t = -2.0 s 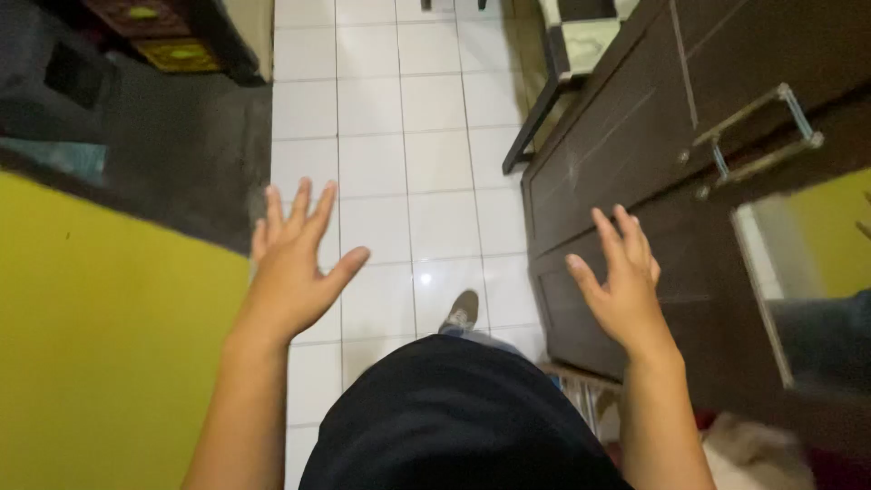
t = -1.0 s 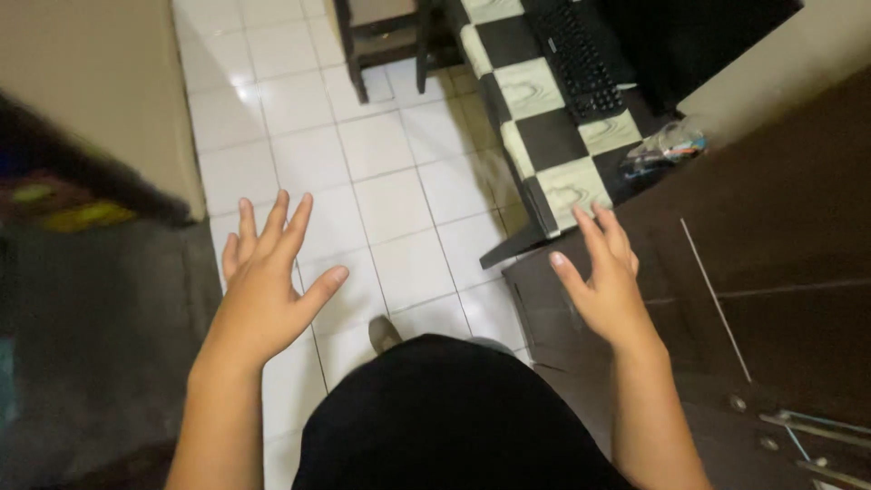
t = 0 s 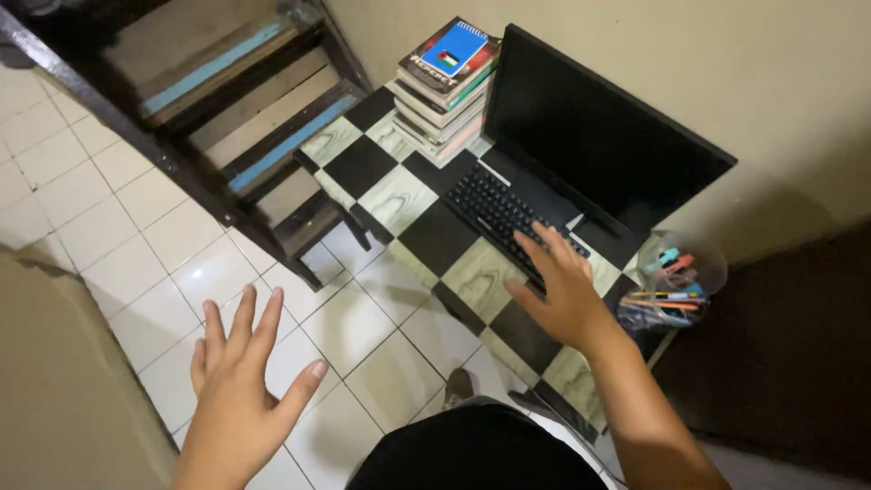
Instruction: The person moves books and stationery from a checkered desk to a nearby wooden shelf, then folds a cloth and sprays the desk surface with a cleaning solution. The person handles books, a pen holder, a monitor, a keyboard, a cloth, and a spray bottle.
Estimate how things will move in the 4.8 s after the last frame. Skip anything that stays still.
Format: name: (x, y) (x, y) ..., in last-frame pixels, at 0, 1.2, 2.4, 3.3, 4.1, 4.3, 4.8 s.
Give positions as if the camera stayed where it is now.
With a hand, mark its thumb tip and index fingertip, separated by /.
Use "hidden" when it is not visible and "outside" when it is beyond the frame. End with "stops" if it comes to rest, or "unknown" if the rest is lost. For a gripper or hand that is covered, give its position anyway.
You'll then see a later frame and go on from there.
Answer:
book bundle topped with blue spiral notepad: (450, 57) (450, 57) (450, 57) (450, 57) (470, 74) (458, 88) (446, 92)
left hand: (322, 369)/(276, 298) (300, 118)/(296, 73) (433, 41)/(448, 5) (424, 49)/(440, 16) (443, 62)/(445, 55) (432, 75)/(431, 69) (423, 79)/(423, 71)
right hand: (512, 288)/(520, 237) (449, 129)/(473, 108) (418, 51)/(436, 17) (407, 48)/(427, 18) (473, 62)/(478, 76) (460, 82)/(465, 94) (451, 87)/(461, 97)

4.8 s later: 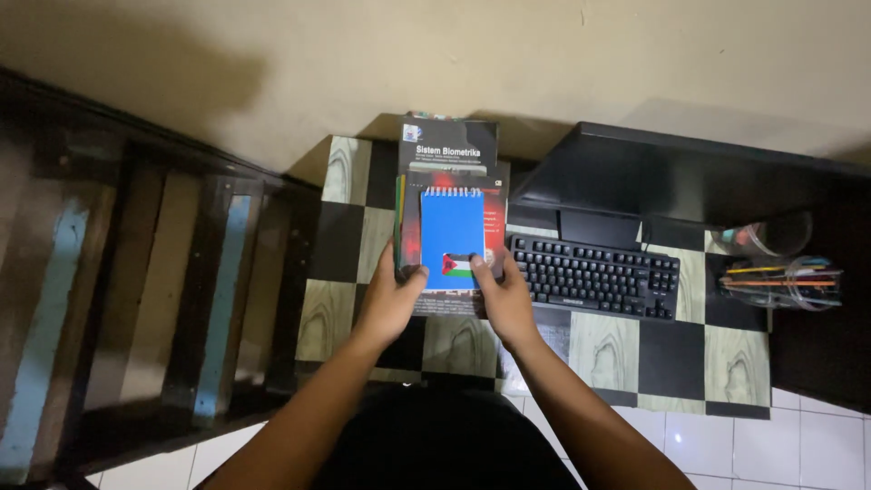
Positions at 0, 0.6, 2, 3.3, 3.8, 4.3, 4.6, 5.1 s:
book bundle topped with blue spiral notepad: (450, 245) (423, 318) (319, 426) outside outside stops
book bundle with black Sistem Biometrika cover: (449, 150) (449, 150) (449, 150) (449, 150) (449, 150) (449, 150) (449, 150) (302, 158)
left hand: (425, 268)/(398, 230) (399, 351)/(386, 313) (358, 403)/(345, 363) (73, 270)/(83, 274) (56, 291)/(45, 283) (22, 254)/outside (140, 253)/(131, 213) (340, 210)/(328, 166)
right hand: (476, 260)/(479, 245) (450, 348)/(445, 312) (415, 366)/(416, 333) (149, 229)/(170, 231) (122, 219)/(155, 192) (205, 195)/(219, 145) (340, 204)/(378, 186) (365, 195)/(401, 199)

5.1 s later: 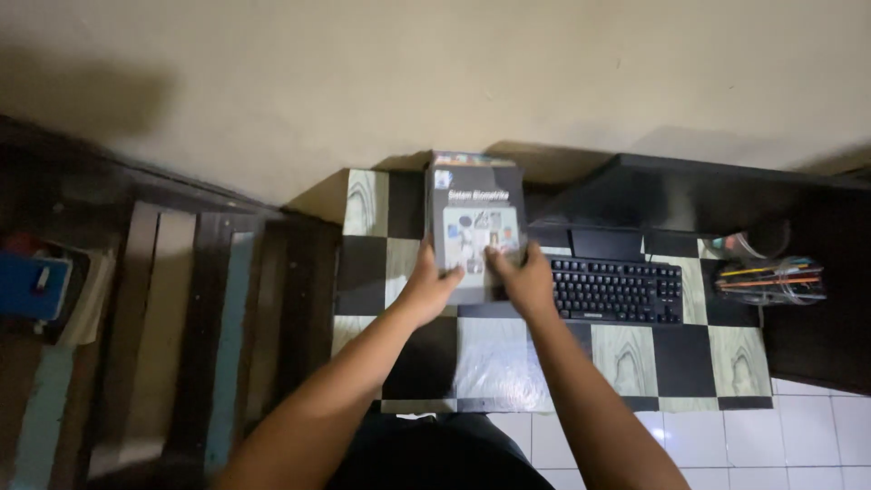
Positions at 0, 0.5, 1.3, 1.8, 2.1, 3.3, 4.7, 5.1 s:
book bundle with black Sistem Biometrika cover: (476, 231) (474, 284) (477, 303) (456, 308) (455, 308) (445, 307) (207, 361) outside
left hand: (464, 267)/(441, 228) (463, 299)/(437, 278) (435, 338)/(418, 294) (424, 354)/(418, 295) (423, 353)/(416, 306) (418, 344)/(419, 301) (124, 472)/(100, 437) outside
right hand: (489, 252)/(511, 250) (491, 308)/(501, 296) (471, 327)/(463, 312) (476, 350)/(479, 274) (485, 356)/(471, 292) (468, 349)/(444, 290) (257, 266)/(260, 214) (145, 245)/(159, 246)

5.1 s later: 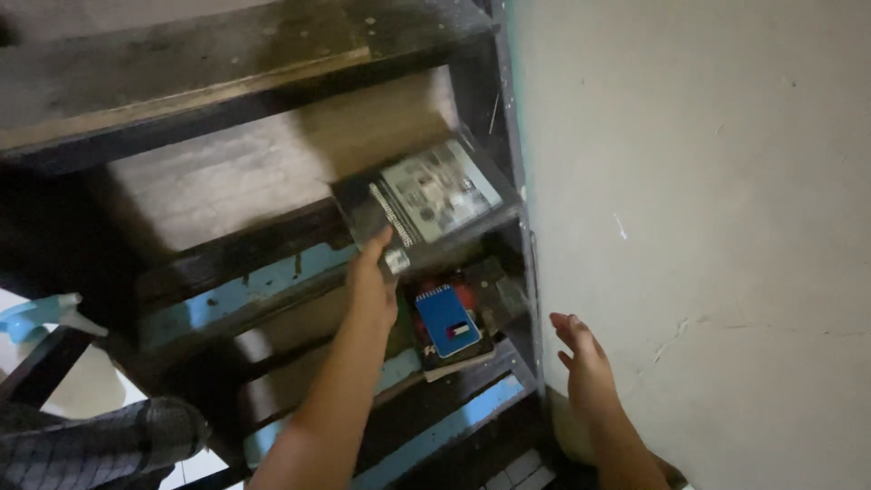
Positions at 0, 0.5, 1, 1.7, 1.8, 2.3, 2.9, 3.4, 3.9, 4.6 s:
book bundle with black Sistem Biometrika cover: (426, 201) (423, 172) (446, 155) stops
book bundle with orange and blue Sistem Teknologi Informasi cover: outside outside outside outside outside outside outside outside outside (494, 337)
left hand: (387, 233)/(391, 225) (416, 181)/(426, 200) (451, 326)/(461, 324) outside/(603, 489) outside outside outside outside outside (390, 361)/(400, 360)
right hand: (579, 323)/(556, 317) (499, 278)/(496, 265) (517, 319)/(520, 292) outside outside outside outside outside outside (508, 365)/(500, 356)

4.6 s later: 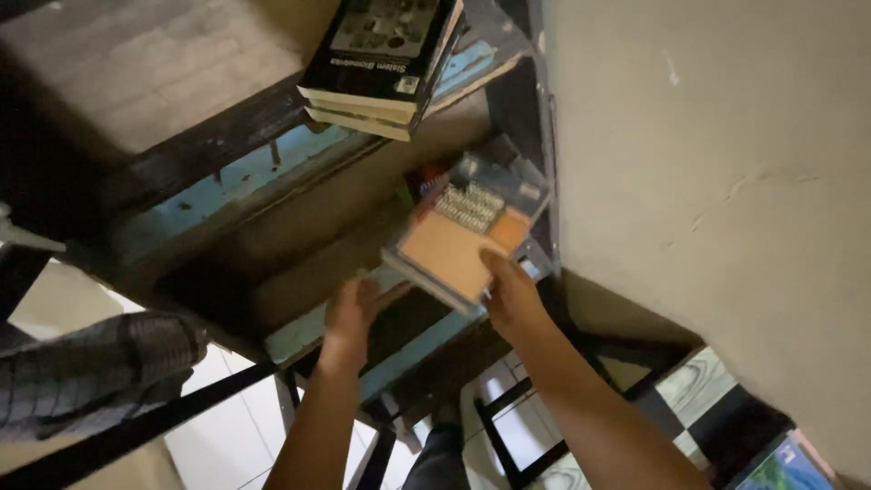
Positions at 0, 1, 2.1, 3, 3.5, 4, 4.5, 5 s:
book bundle with orange and blue Sistem Teknologi Informasi cover: (467, 229) (428, 127) stops
book bundle with blue-green Islam cover: (787, 471) (787, 471) (785, 350) (726, 475) outside outside outside outside
left hand: (354, 277)/(365, 270) (445, 273)/(440, 262) (638, 356)/(625, 345) (644, 454)/(638, 412) (702, 450)/(706, 419) (711, 457)/(720, 429) (728, 480)/(731, 449) (731, 452)/(732, 411)
right hand: (488, 255)/(475, 244) (530, 341)/(547, 307) (711, 364)/(743, 379) outside/(679, 483) (736, 485)/(747, 463) outside/(753, 461) outside/(842, 479) (752, 487)/(762, 458)

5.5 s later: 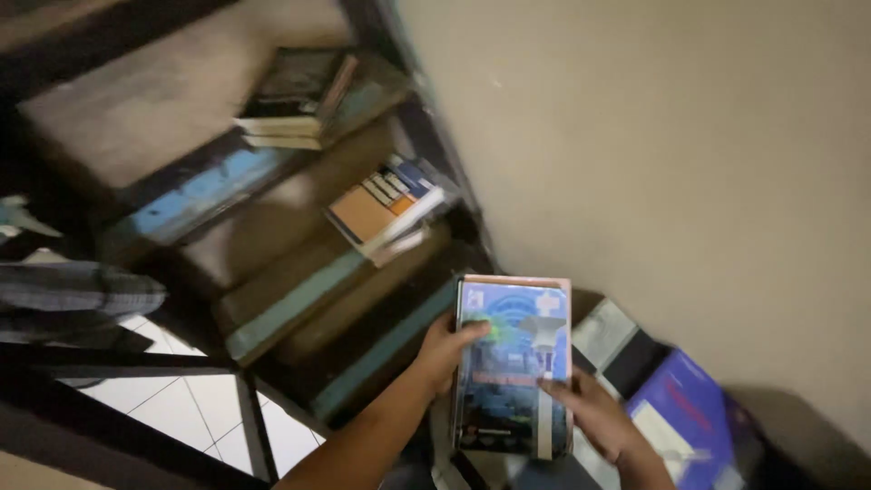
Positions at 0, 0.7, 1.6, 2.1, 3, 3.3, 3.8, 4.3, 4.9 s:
book bundle with blue-green Islam cover: (513, 365) (260, 179) (207, 88) (182, 50) hidden hidden hidden hidden hidden
book bundle with purple cover: (680, 425) (680, 425) (680, 425) (680, 425) (637, 424) (630, 419) (597, 469) (613, 485) (619, 488)
left hand: (487, 324)/(486, 305) (257, 218)/(264, 207) (218, 112)/(200, 104) (370, 281)/(380, 260) (603, 433)/(588, 388) (622, 423)/(601, 402) (613, 474)/(603, 448) (611, 464)/(616, 441) (594, 459)/(595, 439)
right hand: (544, 380)/(543, 372) (326, 167)/(330, 169) (321, 163)/(326, 160) (422, 312)/(441, 287) (670, 464)/(711, 468) (668, 474)/(688, 468) outside outside outside

